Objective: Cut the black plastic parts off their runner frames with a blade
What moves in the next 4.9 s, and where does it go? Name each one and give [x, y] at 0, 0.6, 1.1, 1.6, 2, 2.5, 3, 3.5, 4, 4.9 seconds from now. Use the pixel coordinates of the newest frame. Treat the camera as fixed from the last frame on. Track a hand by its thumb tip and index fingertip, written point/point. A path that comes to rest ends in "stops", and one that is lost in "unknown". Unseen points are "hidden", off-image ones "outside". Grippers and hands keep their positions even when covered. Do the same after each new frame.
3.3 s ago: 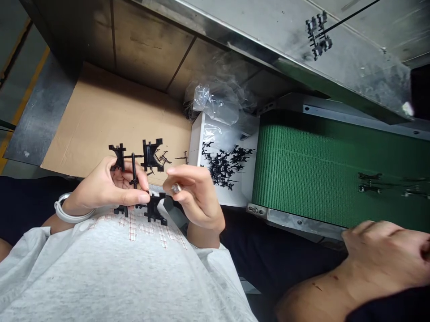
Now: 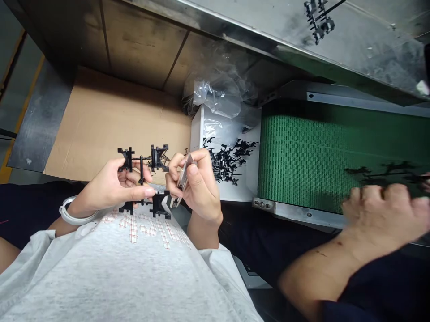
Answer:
black plastic runner frame: [142, 174] [141, 176] [143, 177] [144, 179] [146, 177] [144, 175] [138, 160] [148, 154] [148, 161] [177, 162]
utility knife: [182, 177] [174, 174] [171, 174] [172, 176] [172, 173] [182, 174] [173, 196] [168, 193] [171, 189] [187, 182]
small black plastic part: [126, 158] [128, 160] [130, 161] [130, 163] [132, 162] [129, 160] [117, 148] [125, 143] [130, 151] [122, 156]
small black plastic part: [126, 208] [124, 212] [126, 214] [127, 217] [129, 215] [131, 213] [135, 188] [148, 177] [144, 184] [168, 176]
large black plastic part: [159, 157] [159, 159] [161, 160] [161, 162] [162, 160] [160, 158] [143, 135] [147, 134] [155, 143] [185, 145]
large black plastic part: [160, 204] [159, 211] [161, 214] [162, 216] [164, 214] [164, 209] [161, 171] [165, 160] [166, 169] [193, 167]
left hand: [159, 197]/[147, 180] [157, 202]/[149, 184] [156, 203]/[150, 186] [158, 208]/[150, 188] [162, 202]/[149, 186] [161, 201]/[151, 185] [152, 161]/[144, 159] [137, 142]/[159, 151] [135, 141]/[136, 159] [132, 150]/[126, 165]
right hand: [187, 165]/[184, 168] [164, 187]/[169, 162] [168, 178]/[167, 164] [166, 178]/[169, 163] [163, 176]/[172, 161] [168, 181]/[177, 164] [164, 183]/[167, 182] [169, 161]/[176, 171] [165, 172]/[172, 179] [181, 163]/[182, 170]

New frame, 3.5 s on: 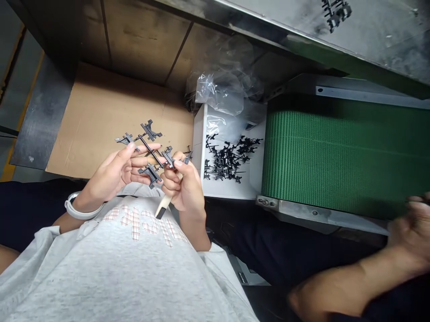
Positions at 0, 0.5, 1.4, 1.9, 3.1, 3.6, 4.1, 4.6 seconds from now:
black plastic runner frame: [150, 151] [148, 158] [180, 159] [158, 146] [150, 161] [153, 161] [148, 165] [143, 169]
utility knife: [171, 191] [174, 186] [190, 179] [172, 166] [168, 175] [169, 168] [162, 169] [156, 170]
small black plastic part: hidden hidden hidden [131, 155] [130, 149] [137, 157] [125, 151] [133, 145]
small black plastic part: [150, 174] [138, 182] [169, 174] [148, 154] hidden hidden hidden hidden
large black plastic part: [149, 131] [157, 140] [189, 142] [171, 133] [156, 152] [158, 145] [148, 154] [139, 162]
large black plastic part: [168, 157] [168, 167] [196, 164] hidden hidden hidden hidden hidden
left hand: [139, 138]/[161, 148] [137, 137]/[138, 157] [134, 147]/[127, 163] [157, 155]/[141, 161] [146, 147]/[139, 155] [151, 154]/[146, 166] [143, 145]/[134, 162] [143, 142]/[143, 156]
right hand: [172, 158]/[179, 168] [168, 170]/[175, 176] [184, 160]/[185, 167] [162, 152]/[164, 158] [158, 155]/[157, 152] [153, 160]/[152, 165] unknown

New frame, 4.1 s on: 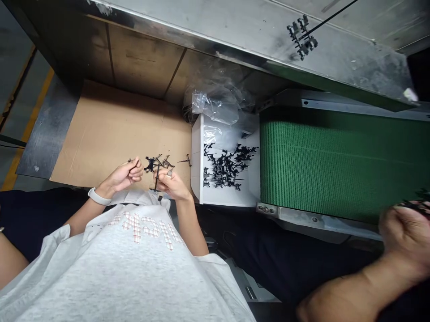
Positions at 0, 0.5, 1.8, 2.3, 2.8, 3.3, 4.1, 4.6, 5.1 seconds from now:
black plastic runner frame: [150, 173] [145, 177] [162, 157] [163, 158] hidden hidden hidden hidden hidden
utility knife: [163, 177] [157, 179] [163, 168] [144, 171] [161, 173] [166, 174] [163, 190] stops
small black plastic part: [130, 162] [139, 156] hidden [126, 160] stops
large black plastic part: [149, 163] [141, 171] hidden [132, 165] [145, 177] [143, 174] [151, 198] stops
left hand: [144, 155]/[136, 170] [145, 152]/[145, 165] unknown

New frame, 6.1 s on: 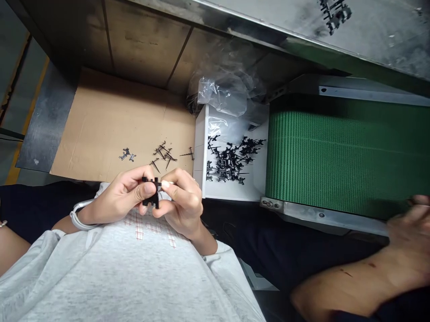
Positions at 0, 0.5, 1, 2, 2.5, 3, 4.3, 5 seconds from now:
utility knife: [163, 186] [166, 186] [161, 186] [163, 187] [187, 177] [153, 165] [156, 176] [157, 174]
large black plastic part: [152, 192] [151, 192] [149, 190] [151, 191] [149, 173] [117, 174] hidden hidden
left hand: [157, 184]/[148, 196] [152, 184]/[145, 195] [152, 182]/[145, 193] [185, 92]/[190, 86] [173, 165]/[161, 169] [129, 172]/[121, 181] [140, 170]/[146, 170] [141, 173]/[150, 177]
right hand: [155, 197]/[157, 181] [152, 214]/[166, 179] [151, 211]/[156, 181] [152, 214]/[158, 185] [183, 178]/[184, 173] [128, 158]/[132, 153] [143, 178]/[137, 165] [146, 178]/[144, 164]

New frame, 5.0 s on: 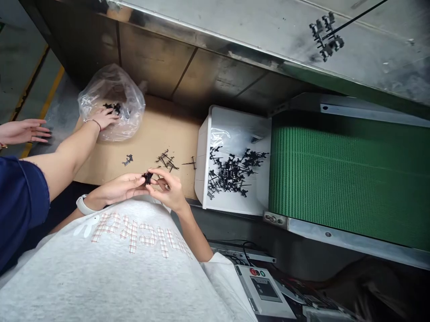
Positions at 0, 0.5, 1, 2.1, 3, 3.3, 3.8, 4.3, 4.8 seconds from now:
utility knife: [159, 182] [166, 181] [168, 180] [161, 182] [162, 183] [162, 183] [161, 186] stops
large black plastic part: [148, 178] [153, 172] [146, 171] [152, 180] [154, 181] [154, 181] stops
right hand: [147, 185]/[146, 171] [150, 180]/[151, 167] [150, 189]/[157, 160] [147, 198]/[155, 177] [148, 197]/[156, 179] [148, 197]/[156, 180] [149, 196]/[155, 184] [149, 199]/[158, 180] [147, 200]/[154, 184]

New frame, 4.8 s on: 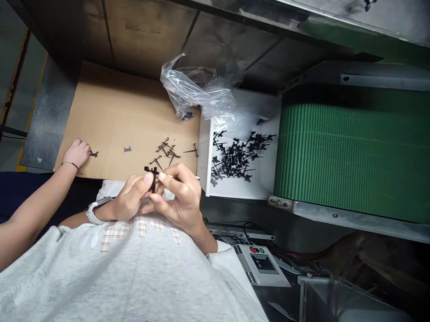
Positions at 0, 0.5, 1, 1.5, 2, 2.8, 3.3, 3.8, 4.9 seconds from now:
utility knife: [160, 182] [160, 182] [160, 183] [160, 182] [159, 182] [158, 181] [145, 163] [139, 160] [154, 173]
small black plastic part: [128, 149] [128, 149] [128, 149] [128, 149] [128, 149] [128, 149] [128, 149] [120, 153] hidden
large black plastic part: [152, 178] [152, 178] [152, 179] [151, 179] [151, 179] [149, 178] [119, 181] [98, 185] hidden
left hand: [153, 173]/[139, 202] [153, 172]/[144, 206] [150, 173]/[141, 205] [150, 172]/[141, 205] [149, 173]/[141, 206] [150, 176]/[141, 198] [123, 168]/[118, 180] [98, 178]/[98, 174] [137, 162]/[137, 172]
right hand: [147, 195]/[153, 177] [147, 194]/[155, 176] [149, 197]/[155, 178] [148, 195]/[154, 179] [148, 196]/[155, 177] [142, 194]/[153, 178] [132, 162]/[131, 154] [126, 157]/[129, 152] [135, 167]/[140, 161]

